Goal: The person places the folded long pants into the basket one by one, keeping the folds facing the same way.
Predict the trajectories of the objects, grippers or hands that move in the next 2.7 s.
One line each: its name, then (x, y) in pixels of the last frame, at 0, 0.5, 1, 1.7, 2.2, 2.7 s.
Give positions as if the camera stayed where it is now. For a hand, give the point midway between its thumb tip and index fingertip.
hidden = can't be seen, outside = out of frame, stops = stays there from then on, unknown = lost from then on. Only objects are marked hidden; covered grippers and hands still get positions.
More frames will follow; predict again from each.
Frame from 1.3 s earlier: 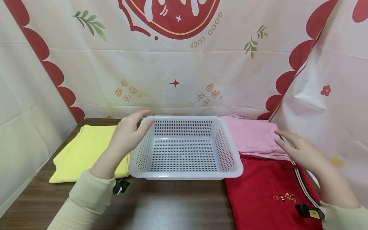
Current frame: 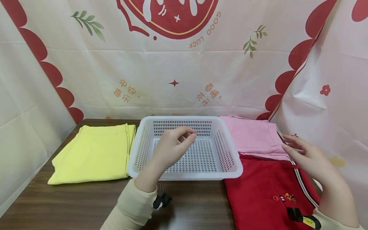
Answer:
left hand: (201, 136) (221, 144) (239, 156) (255, 179) (258, 194) (251, 194)
right hand: (290, 143) (291, 145) (295, 147) (302, 154) (304, 159) (304, 164)

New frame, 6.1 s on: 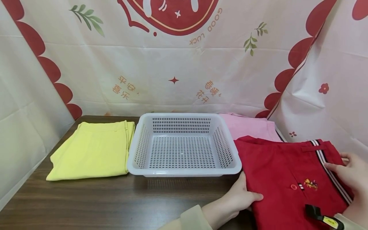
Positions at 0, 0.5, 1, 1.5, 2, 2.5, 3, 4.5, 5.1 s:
folded red pants with striped waistband: (291, 183) (296, 175) (292, 168) (286, 163) (273, 156) (261, 151) (249, 149) (225, 141) (213, 137)
left hand: (266, 184) (269, 173) (262, 165) (256, 158) (243, 147) (230, 139) (220, 135) (195, 126) (181, 127)
right hand: (340, 159) (351, 146) (347, 143) (342, 143) (326, 136) (308, 132) (296, 131) (271, 125) (257, 120)

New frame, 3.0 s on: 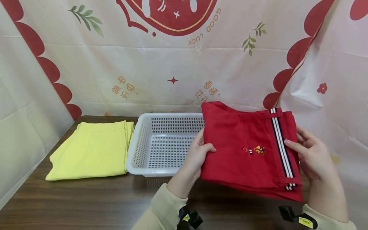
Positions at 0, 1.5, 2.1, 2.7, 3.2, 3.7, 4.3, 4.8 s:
folded red pants with striped waistband: (247, 148) (224, 141) (212, 137) (199, 136) (190, 135) (188, 136) (186, 137) (185, 138)
left hand: (219, 135) (194, 126) (180, 127) (170, 129) (161, 127) (160, 128) (158, 130) (157, 130)
right hand: (294, 131) (269, 125) (255, 119) (239, 118) (229, 117) (226, 120) (223, 123) (222, 127)

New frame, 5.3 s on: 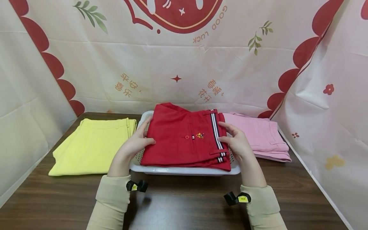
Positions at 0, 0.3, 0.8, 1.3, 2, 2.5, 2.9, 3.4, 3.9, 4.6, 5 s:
folded red pants with striped waistband: (186, 139) (186, 139) (186, 141) (185, 143) (185, 145) stops
left hand: (160, 129) (163, 133) (163, 136) (167, 142) (170, 155) (170, 159) (169, 162) (168, 162) (169, 159) (173, 133) (176, 130)
right hand: (225, 129) (223, 131) (219, 134) (214, 137) (208, 153) (208, 160) (208, 161) (207, 160) (209, 159) (208, 136) (206, 133)

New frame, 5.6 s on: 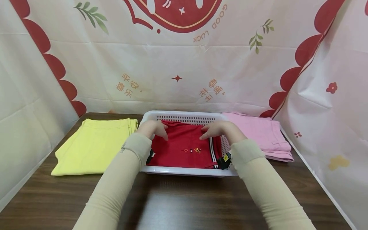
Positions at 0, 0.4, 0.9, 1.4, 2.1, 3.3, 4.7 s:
left hand: (174, 134) (174, 135) (173, 139) (172, 142) (174, 150) (176, 141) (174, 144)
right hand: (207, 135) (206, 137) (211, 141) (210, 141) (215, 154) (219, 168) (218, 167)

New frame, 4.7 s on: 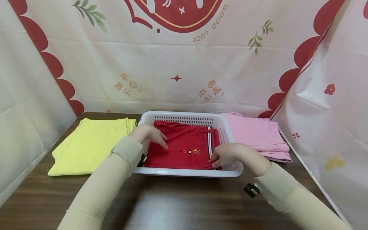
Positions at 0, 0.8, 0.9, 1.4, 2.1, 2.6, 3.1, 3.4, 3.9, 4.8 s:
left hand: (173, 144) (173, 145) (173, 145) (181, 132) (191, 117) (202, 112) (214, 114) (221, 119) (232, 124) (254, 131)
right hand: (217, 168) (217, 168) (216, 167) (221, 161) (244, 143) (267, 136) (278, 136) (282, 136) (286, 136) (292, 140)

